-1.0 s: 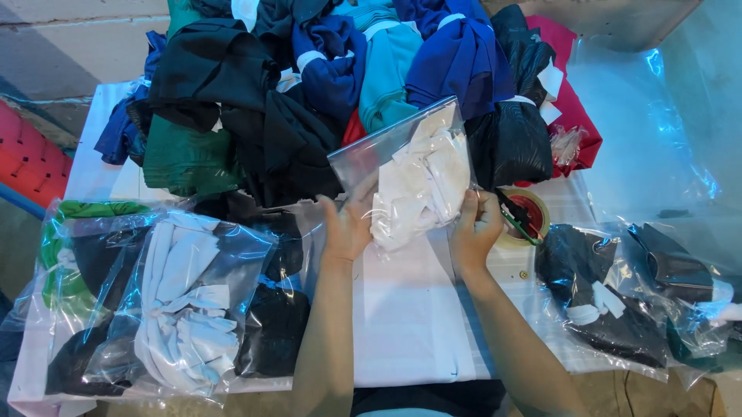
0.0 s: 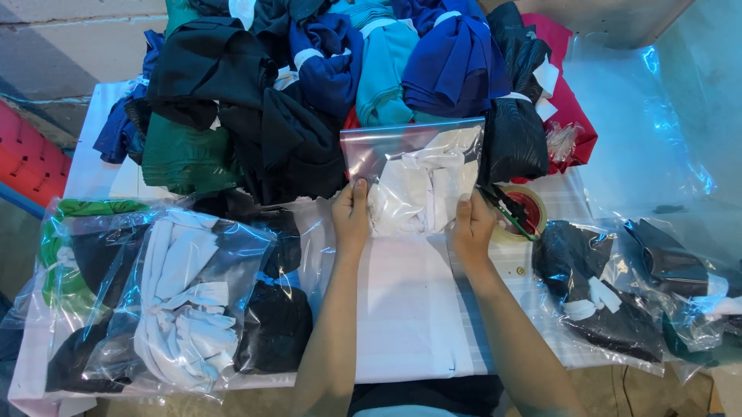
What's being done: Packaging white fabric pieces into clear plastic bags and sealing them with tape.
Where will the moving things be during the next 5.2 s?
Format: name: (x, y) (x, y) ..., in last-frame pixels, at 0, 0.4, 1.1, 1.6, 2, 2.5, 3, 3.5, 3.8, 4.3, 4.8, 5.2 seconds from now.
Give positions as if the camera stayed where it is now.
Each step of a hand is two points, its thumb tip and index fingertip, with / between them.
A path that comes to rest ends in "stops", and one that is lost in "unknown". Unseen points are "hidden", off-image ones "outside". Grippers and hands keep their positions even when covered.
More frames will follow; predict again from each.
clear zip bag of white fabric pieces: (414, 180) (400, 176) (400, 197) (406, 195) (409, 193) (427, 240) (412, 206) (412, 228) (412, 249) (399, 231) (403, 202) (424, 181)
left hand: (359, 181)/(373, 191) (343, 181)/(356, 201) (337, 172)/(375, 189) (378, 185)/(378, 197) (377, 186)/(375, 188) (343, 174)/(363, 183) (330, 192)/(355, 198) (373, 196)/(374, 186) (373, 194)/(378, 189) (357, 184)/(366, 189) (386, 203)/(374, 191) (400, 195)/(384, 187)
right hand: (469, 192)/(453, 206) (485, 196)/(463, 208) (457, 184)/(456, 197) (439, 195)/(450, 188) (451, 192)/(455, 189) (424, 215)/(422, 193) (440, 192)/(458, 189) (464, 182)/(453, 193) (449, 199)/(457, 214) (425, 231)/(427, 215) (455, 189)/(446, 201) (441, 187)/(438, 194)

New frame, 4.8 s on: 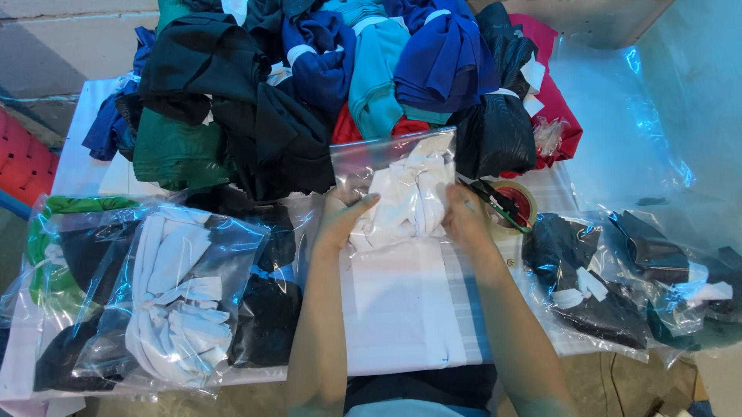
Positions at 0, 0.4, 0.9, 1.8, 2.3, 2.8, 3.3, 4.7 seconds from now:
clear zip bag of white fabric pieces: (398, 193) (419, 173) (594, 236) (634, 285) (640, 294) (610, 281) (599, 261) (609, 273)
left hand: (381, 194)/(369, 183) (395, 186)/(380, 179) (569, 221)/(542, 221) (620, 293)/(565, 257) (618, 300)/(560, 271) (608, 381)/(660, 309) (602, 328)/(635, 282) (492, 197)/(493, 191)
right hand: (449, 180)/(440, 193) (435, 179)/(432, 186) (424, 194)/(418, 197) (430, 200)/(423, 199) (426, 203)/(420, 201) (420, 209)/(413, 202) (422, 205)/(416, 205) (423, 202)/(417, 204)

